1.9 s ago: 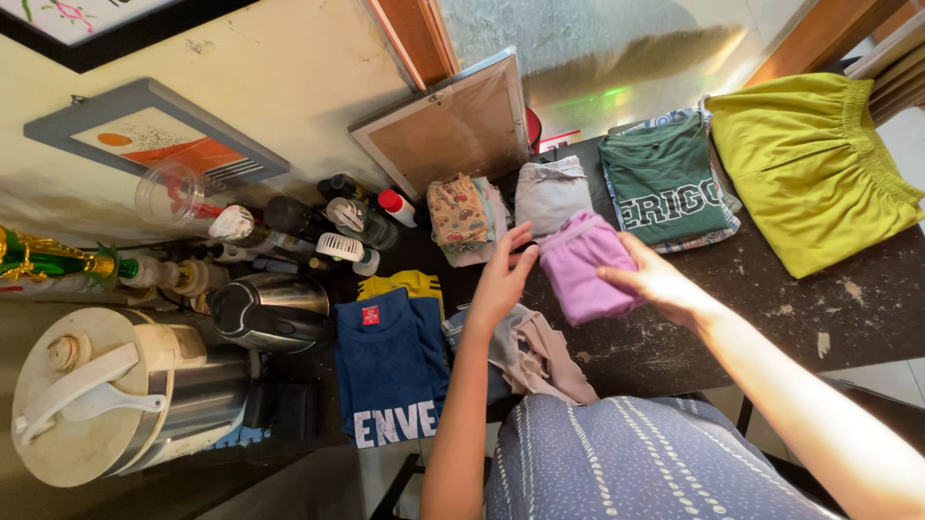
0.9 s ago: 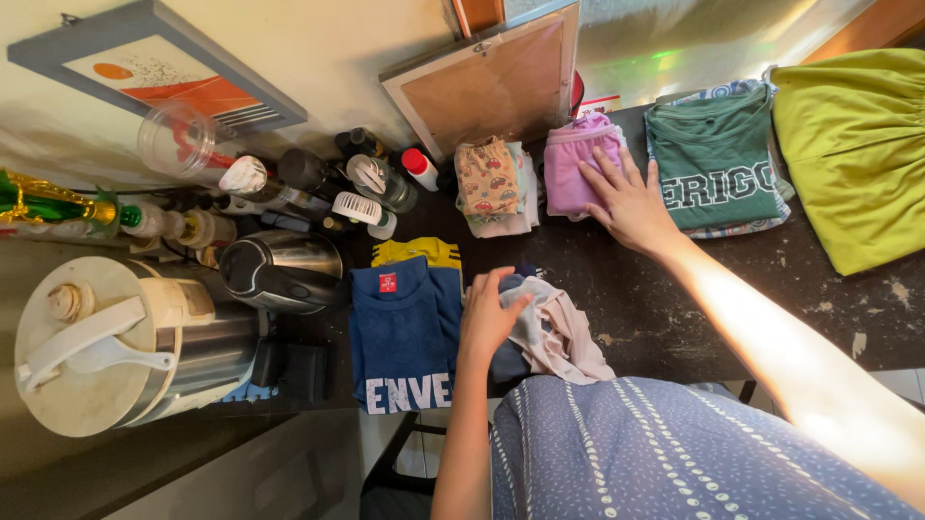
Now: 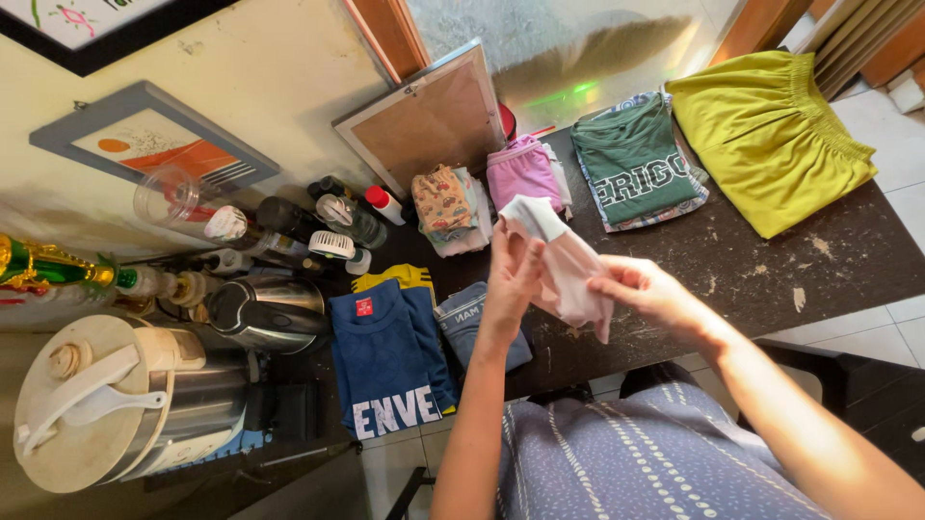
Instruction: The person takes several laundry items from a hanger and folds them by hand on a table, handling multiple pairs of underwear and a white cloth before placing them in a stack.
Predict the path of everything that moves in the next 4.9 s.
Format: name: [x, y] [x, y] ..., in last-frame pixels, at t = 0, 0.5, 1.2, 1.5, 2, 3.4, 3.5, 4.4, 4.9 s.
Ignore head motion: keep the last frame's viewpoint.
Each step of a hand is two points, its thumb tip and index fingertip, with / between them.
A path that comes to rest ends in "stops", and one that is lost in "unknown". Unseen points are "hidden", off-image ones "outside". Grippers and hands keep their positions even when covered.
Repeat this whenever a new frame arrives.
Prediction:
pale pink underwear: [561, 267] [626, 283] [676, 257] [703, 218] [719, 213] [762, 222] [767, 198] [678, 210] [685, 218]
left hand: [535, 249]/[523, 220] [567, 261]/[573, 258] [643, 247]/[629, 215] [711, 246]/[707, 236] [650, 179]/[657, 192] [761, 276]/[760, 258] [713, 256]/[718, 247] [766, 188]/[757, 160] [713, 191]/[721, 199]
right hand: [595, 288]/[579, 285] [644, 279]/[626, 220] [753, 215]/[723, 215] [823, 199]/[763, 131] [835, 164]/[813, 164] outside/[903, 135] outside [855, 177]/[808, 169] [808, 173]/[786, 191]

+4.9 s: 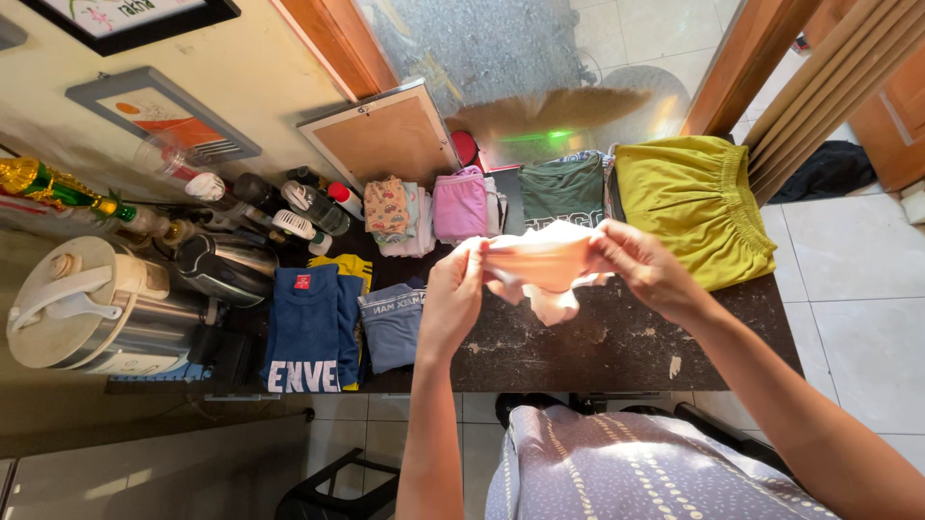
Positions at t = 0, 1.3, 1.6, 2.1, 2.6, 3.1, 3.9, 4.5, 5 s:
pale pink underwear: [543, 266] [515, 278] [495, 262] [502, 235] [518, 319] [526, 305] [533, 332] stops
left hand: [485, 243]/[506, 251] [321, 219]/[335, 235] [307, 213]/[333, 223] [365, 259]/[353, 256] [402, 289]/[405, 272] [431, 281]/[435, 270] [447, 344]/[449, 342] [517, 356]/[520, 320] [527, 329]/[536, 301]
right hand: [594, 248]/[582, 259] [659, 250]/[642, 254] [666, 242]/[661, 237] [661, 231]/[660, 218] [650, 280]/[647, 269] [628, 279]/[631, 274] [638, 349]/[635, 340] [560, 353]/[564, 315] [620, 342]/[638, 312]

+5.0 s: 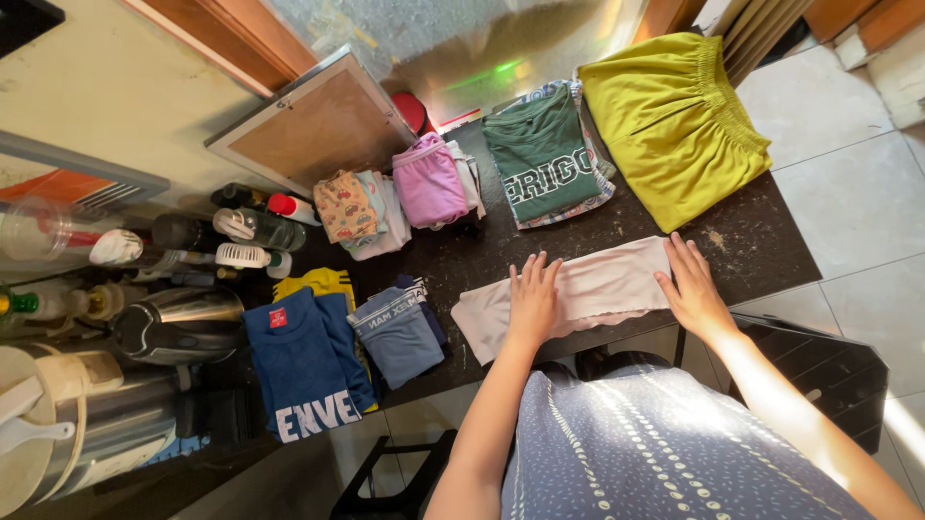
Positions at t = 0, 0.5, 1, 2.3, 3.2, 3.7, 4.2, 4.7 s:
pale pink underwear: [572, 296] [576, 305] [575, 286] [530, 218] [541, 279] [542, 262] [533, 264] [511, 252]
left hand: [554, 291]/[557, 260] [576, 305]/[564, 295] [541, 276]/[546, 263] [510, 265]/[506, 242] [529, 324]/[525, 318] [502, 259]/[504, 258] [500, 276]/[492, 263] [475, 272]/[467, 261]
right hand: [656, 278]/[666, 242] [667, 288]/[663, 272] [616, 269]/[584, 270] [567, 250]/[582, 189] [571, 308]/[567, 301] [557, 237]/[561, 232] [556, 267]/[569, 247] [529, 248]/[528, 230]

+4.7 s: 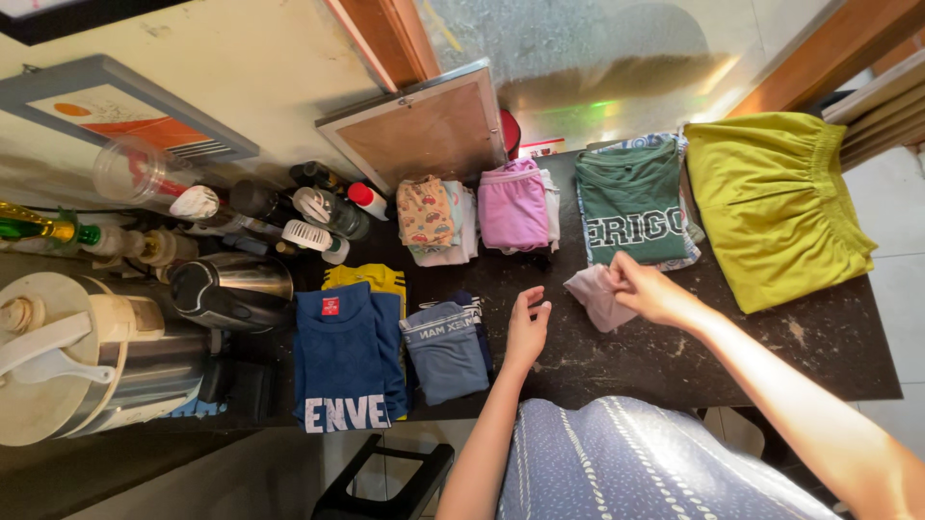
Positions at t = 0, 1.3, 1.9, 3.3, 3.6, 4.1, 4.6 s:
pale pink underwear: [600, 296] [506, 203] [501, 176] stops
left hand: [547, 304]/[539, 290] [491, 286]/[491, 270] [574, 208]/[586, 194] outside unknown
right hand: [618, 296]/[621, 277] [482, 246]/[474, 201] [654, 186]/[653, 154] unknown

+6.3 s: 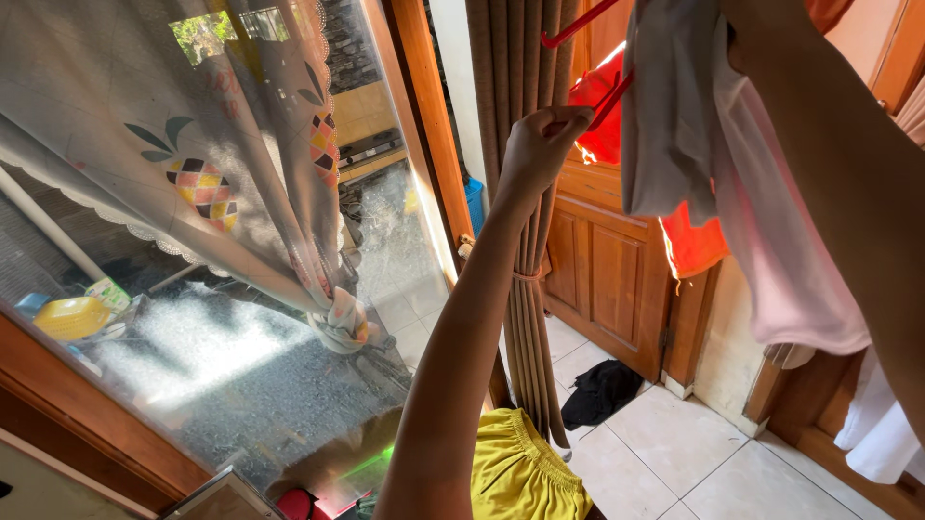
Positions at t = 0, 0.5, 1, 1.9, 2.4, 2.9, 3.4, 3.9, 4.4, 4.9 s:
greyish-white underwear: hidden [560, 204] [550, 213] outside outside outside outside outside outside outside
pinkish-white cloth: hidden [580, 317] [586, 329] outside outside outside outside stops
red plastic hanger: [610, 98] [639, 37] [639, 37] hidden hidden hidden hidden hidden hidden hidden
left hand: [589, 114]/[585, 115] [560, 127]/[568, 122] [521, 124]/[541, 106] [337, 492]/[360, 461] outside outside outside outside outside outside

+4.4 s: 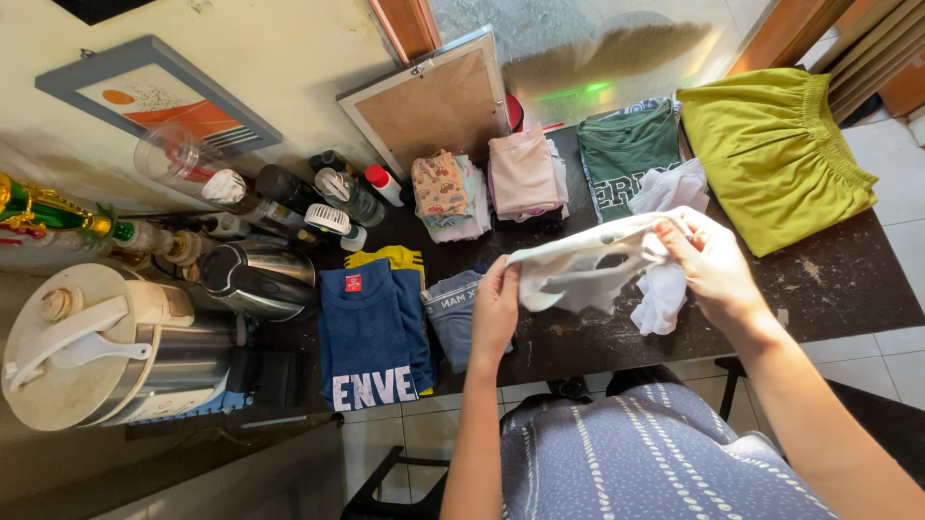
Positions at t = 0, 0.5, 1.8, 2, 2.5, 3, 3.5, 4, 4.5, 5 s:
greyish-white underwear: [593, 263] [622, 301] [592, 284] [564, 283] [564, 255] [600, 222] [577, 264] [636, 267] [587, 270] [597, 264]
left hand: [521, 264]/[535, 261] [563, 282]/[570, 262] [470, 272]/[501, 284] [490, 264]/[521, 270] [553, 286]/[544, 244] [480, 284]/[470, 269] [456, 291]/[434, 269] [434, 284]/[416, 284] [376, 281]/[392, 296] [442, 293]/[436, 288]
right hand: [662, 226]/[648, 227] [636, 215]/[626, 241] [678, 213]/[666, 212] [645, 231]/[633, 216] [600, 238]/[593, 208] [748, 144]/[751, 127] [743, 231]/[711, 218] [851, 209]/[853, 234] [785, 226]/[762, 215] [783, 245]/[778, 238]

